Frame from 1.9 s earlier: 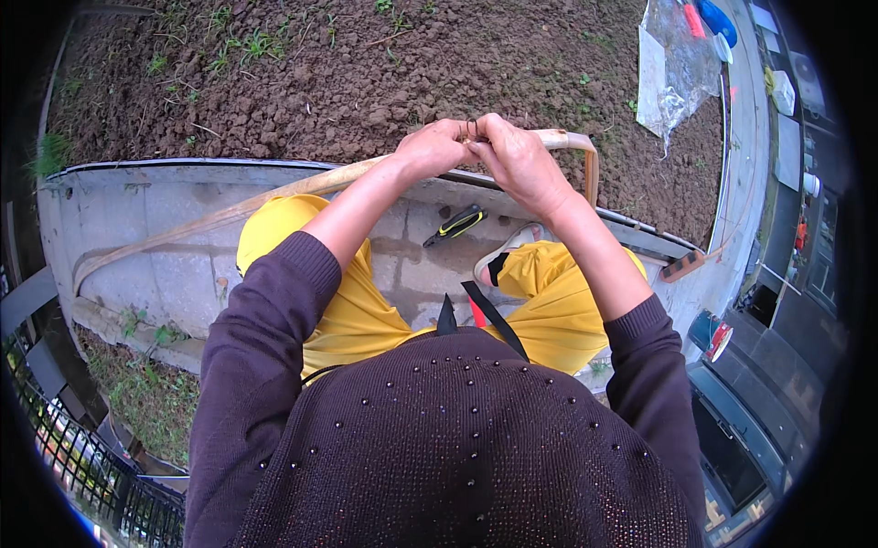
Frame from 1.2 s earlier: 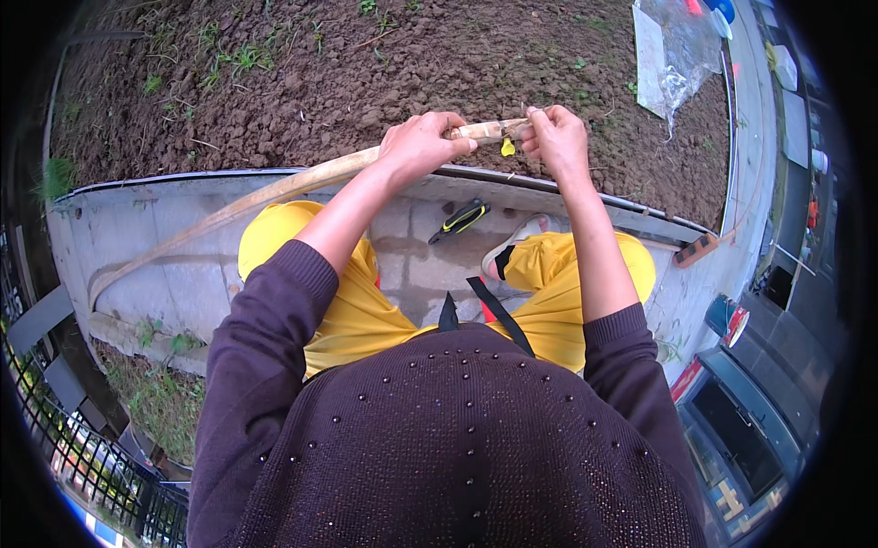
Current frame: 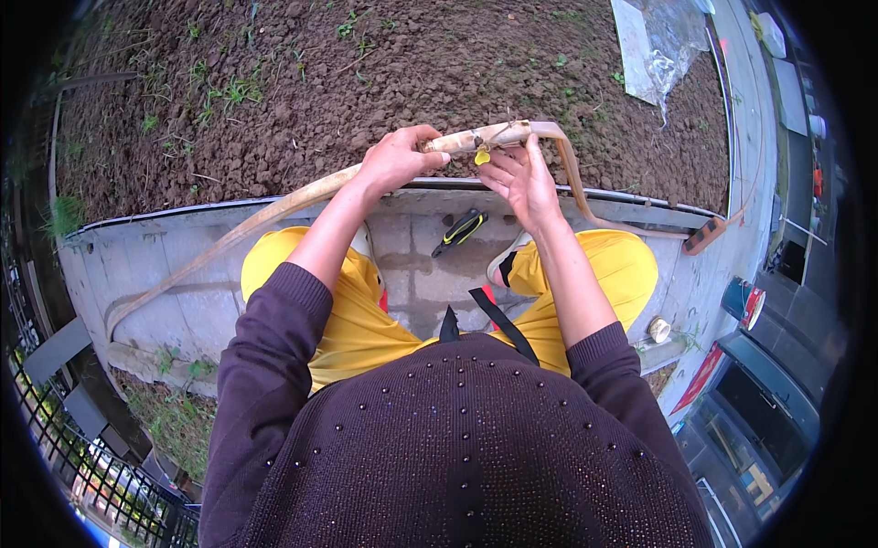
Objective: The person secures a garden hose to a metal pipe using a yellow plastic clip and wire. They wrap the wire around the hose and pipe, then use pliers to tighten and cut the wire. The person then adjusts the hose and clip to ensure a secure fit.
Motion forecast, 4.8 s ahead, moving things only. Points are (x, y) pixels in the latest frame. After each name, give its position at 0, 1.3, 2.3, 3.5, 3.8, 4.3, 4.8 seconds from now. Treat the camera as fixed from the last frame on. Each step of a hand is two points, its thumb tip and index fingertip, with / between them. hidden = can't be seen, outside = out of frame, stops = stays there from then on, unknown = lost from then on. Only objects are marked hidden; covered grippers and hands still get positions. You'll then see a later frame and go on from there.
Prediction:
pinkish hose with yellow clamp: (556, 133) (586, 165) (585, 164) (603, 166) (559, 144) (539, 130) (589, 135)
thin rusty wire: (505, 133) (512, 155) (508, 157) (500, 151) (505, 149) (512, 136) hidden
left hand: (445, 161)/(435, 141) (452, 189)/(432, 173) (452, 187)/(429, 175) (442, 183)/(419, 172) (446, 181)/(423, 169) (443, 169)/(419, 157) (447, 143)/(425, 158)
right hand: (535, 134)/(499, 143) (572, 129)/(560, 131) (566, 130)/(550, 133) (596, 135)/(573, 136) (590, 126)/(573, 131) (542, 144)/(543, 135) (507, 153)/(504, 144)

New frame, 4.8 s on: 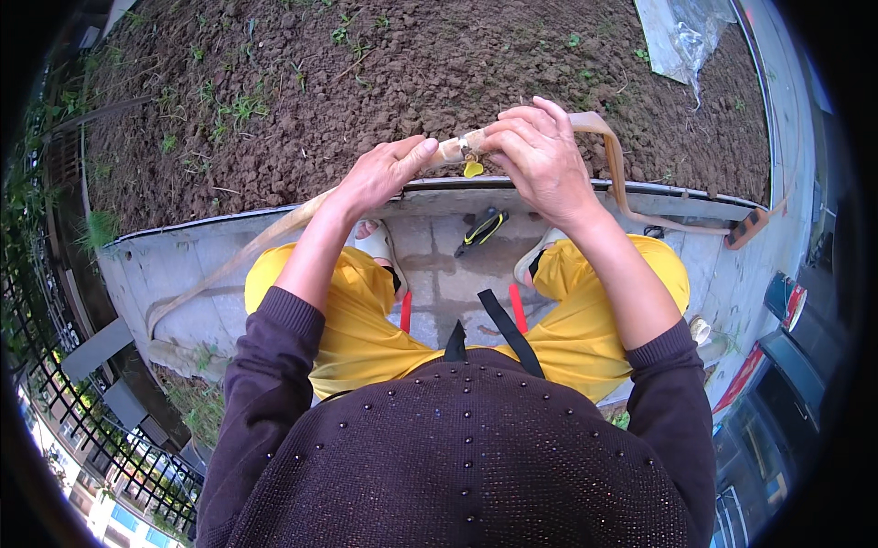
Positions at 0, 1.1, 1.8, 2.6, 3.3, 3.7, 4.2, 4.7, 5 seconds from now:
pinkish hose with yellow clamp: (598, 125) (580, 122) (571, 113) (565, 104) (575, 122) (575, 134) (582, 130) stops
thin rusty wire: hidden (493, 156) (486, 153) (492, 145) (504, 153) (493, 162) (459, 180) (459, 177) (456, 170)
left hand: (438, 146)/(423, 162) (450, 151)/(423, 160) (447, 141)/(418, 149) (446, 137)/(414, 147) (453, 142)/(423, 151) stops
right hand: (501, 153)/(496, 143) (503, 158)/(514, 155) (498, 156)/(502, 153) (502, 147)/(497, 148) (506, 163)/(501, 162) (504, 179)/(504, 164) (459, 207)/(463, 189) (473, 182)/(453, 185) (441, 183)/(427, 184)

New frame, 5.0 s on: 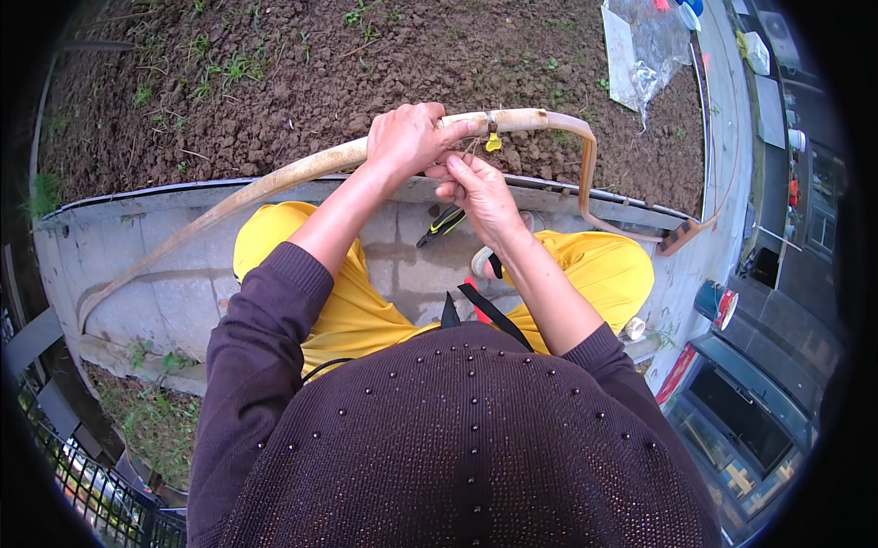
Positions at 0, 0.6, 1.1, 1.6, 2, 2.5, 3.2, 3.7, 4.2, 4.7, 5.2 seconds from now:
tan hose with white pipe connector: (310, 166) (311, 173) (309, 168) (303, 157) (300, 160) (288, 177) (271, 184) (270, 173) (279, 168) stops
pinkish hose with yellow clamp: (582, 129) (587, 129) (582, 128) (580, 129) (580, 126) (579, 138) (583, 147) (582, 156) (573, 159) (647, 163) (577, 130)
thin rusty wire: (468, 148) (507, 154) (499, 174) (432, 181) (438, 186) (437, 200) (435, 200) (435, 195) (425, 197) (413, 192) (408, 186)
left hand: (473, 127)/(435, 132) (477, 131)/(437, 139) (471, 126)/(435, 134) (453, 151)/(432, 123) (437, 141)/(439, 111) (437, 163)/(444, 121) (401, 167)/(396, 160) (392, 157)/(392, 151) (423, 168)/(408, 153) (406, 149)/(402, 139) (408, 148)/(400, 133)
right hand: (454, 157)/(437, 158) (520, 151)/(521, 146) (508, 199)/(505, 212) (415, 205)/(419, 204) (487, 192)/(489, 177) (451, 151)/(453, 133) (456, 162)/(469, 141) (453, 162)/(466, 145) (435, 165)/(449, 144) (555, 148)/(567, 136) (480, 152)/(491, 136)

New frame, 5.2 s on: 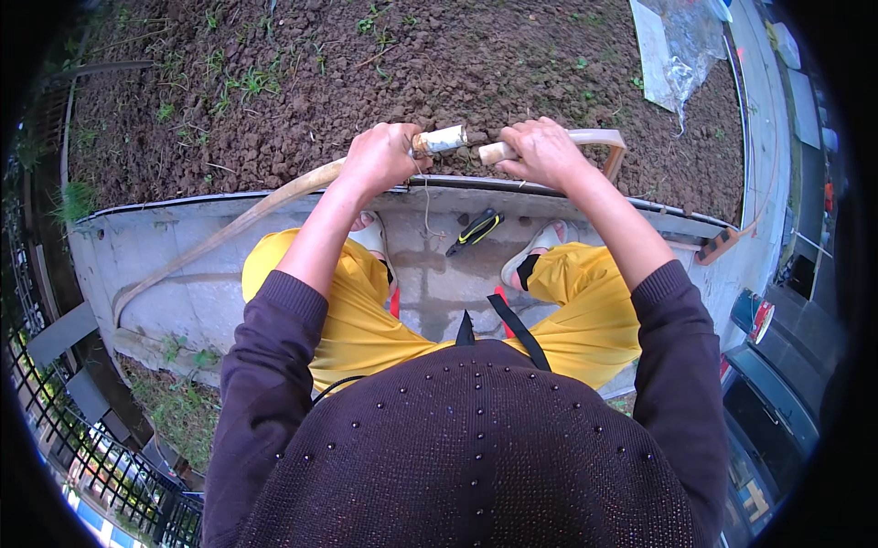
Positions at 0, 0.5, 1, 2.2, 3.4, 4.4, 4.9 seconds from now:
tan hose with white pipe connector: (296, 188) (292, 188) (300, 187) (301, 190) (330, 208) (356, 229) (409, 195)
pinkish hose with yellow clamp: (608, 138) (533, 141) (486, 209) stops
thin rusty wire: (427, 203) (430, 187) (440, 197) (440, 220) hidden hidden hidden
left hand: (426, 164)/(418, 147) (428, 159)/(418, 143) (429, 163)/(421, 151) (438, 180)/(430, 170) (442, 207)/(435, 187) (440, 225)/(432, 212) (417, 208)/(411, 197)
right hand: (504, 165)/(515, 147) (454, 210)/(455, 194) (447, 122)/(460, 146) (430, 184)/(459, 176) (671, 212)/(674, 219) (447, 229)/(456, 216) (696, 294)/(698, 281)

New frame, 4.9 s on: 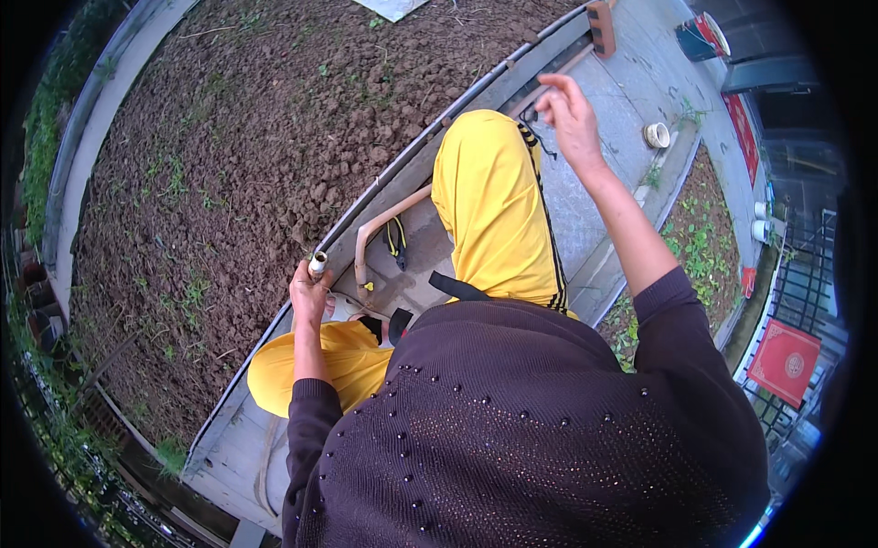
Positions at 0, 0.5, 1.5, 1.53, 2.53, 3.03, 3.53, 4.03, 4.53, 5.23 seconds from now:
tan hose with white pipe connector: (316, 270) (298, 256) (349, 257) (350, 257) (347, 262) (350, 263) (348, 262) (345, 265) (344, 263) (305, 319)
red plastic chair: (442, 280) (442, 280) (441, 308) (443, 305) (472, 358) (612, 224) (591, 198) (556, 162) (580, 166) (578, 256)
left hand: (328, 272)/(318, 270) (311, 264)/(306, 260) (353, 266)/(341, 258) (353, 267)/(341, 258) (352, 271)/(341, 262) (354, 272)/(343, 262) (353, 270)/(341, 260) (351, 274)/(339, 263) (350, 273)/(337, 262) (358, 255)/(347, 248)
right hand: (551, 92)/(541, 82) (545, 307)/(543, 314) (561, 297)/(563, 306) (561, 295)/(564, 304) (585, 336)/(590, 348) (608, 207)/(628, 213) (581, 178)/(587, 178) (543, 178)/(541, 170) (543, 180)/(543, 180) (571, 164)/(570, 160)

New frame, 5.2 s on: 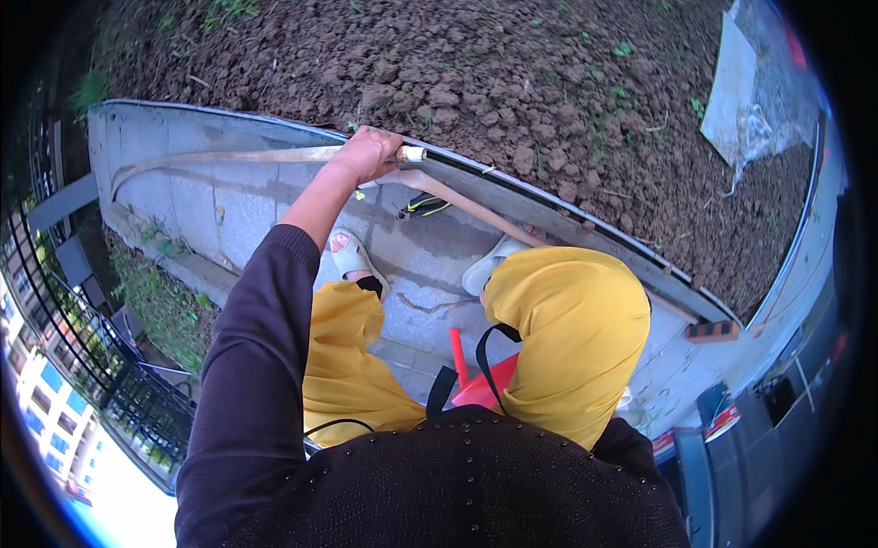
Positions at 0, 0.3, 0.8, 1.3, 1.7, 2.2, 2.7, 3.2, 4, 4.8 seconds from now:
tan hose with white pipe connector: (281, 155) (256, 168) (190, 263) (199, 288) (195, 294) (218, 286) (215, 272) (220, 285) (179, 336) (152, 364)
thin rusty wire: hidden hidden hidden hidden hidden (287, 315) (264, 281) (269, 280) (255, 349) (235, 378)
red plastic chair: (486, 386) (459, 348) hidden hidden hidden (370, 411) (370, 411) hidden hidden hidden
left hand: (389, 169)/(391, 152) (379, 178)/(377, 154) (324, 247)/(303, 224) (287, 258)/(260, 231) (260, 277)/(249, 239) (263, 306)/(264, 265) (285, 307)/(257, 259) (225, 282)/(252, 268) (176, 308)/(190, 311) (177, 336)/(175, 332)
right hand: (573, 356)/(577, 352) (598, 349)/(603, 345) (672, 328)/(674, 324) (647, 289)/(647, 284) (664, 251)/(663, 227) (285, 312)/(271, 265) (281, 281)/(263, 249) (277, 298)/(263, 269) (214, 354)/(184, 340) (185, 399)/(169, 393)

